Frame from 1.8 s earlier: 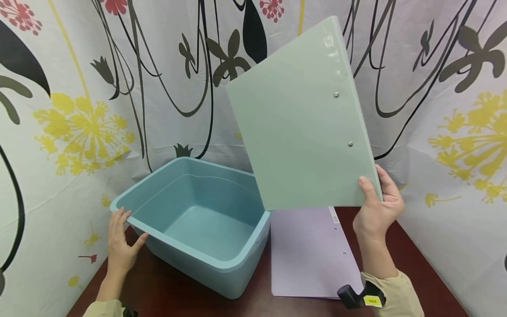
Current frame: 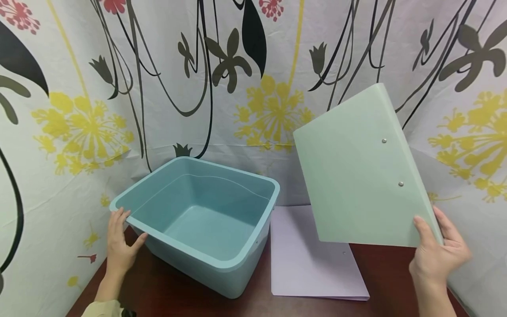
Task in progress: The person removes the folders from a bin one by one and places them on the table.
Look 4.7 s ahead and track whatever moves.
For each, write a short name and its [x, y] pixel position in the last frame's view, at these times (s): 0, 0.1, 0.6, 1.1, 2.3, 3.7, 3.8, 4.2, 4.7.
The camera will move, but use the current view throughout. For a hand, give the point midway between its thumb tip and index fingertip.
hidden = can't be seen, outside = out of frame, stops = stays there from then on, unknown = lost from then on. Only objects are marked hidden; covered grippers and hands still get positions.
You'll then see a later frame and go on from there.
pale green folder: [364, 174] [367, 177] [374, 189] [376, 202] [381, 224] [379, 241] [379, 242] [373, 249] [373, 251]
right hand: [429, 211] [431, 214] [438, 221] [441, 229] [443, 242] [442, 256] [441, 257] [437, 262] [437, 267]

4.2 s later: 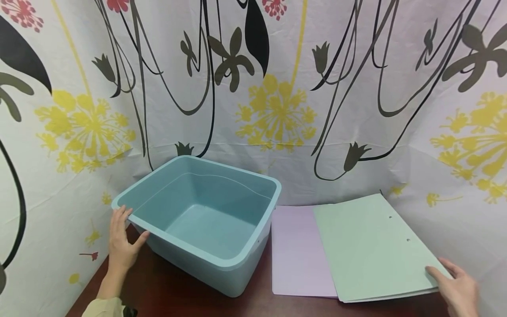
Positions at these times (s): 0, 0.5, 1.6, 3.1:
right hand: [439, 262] [439, 268] [438, 280] [430, 269]

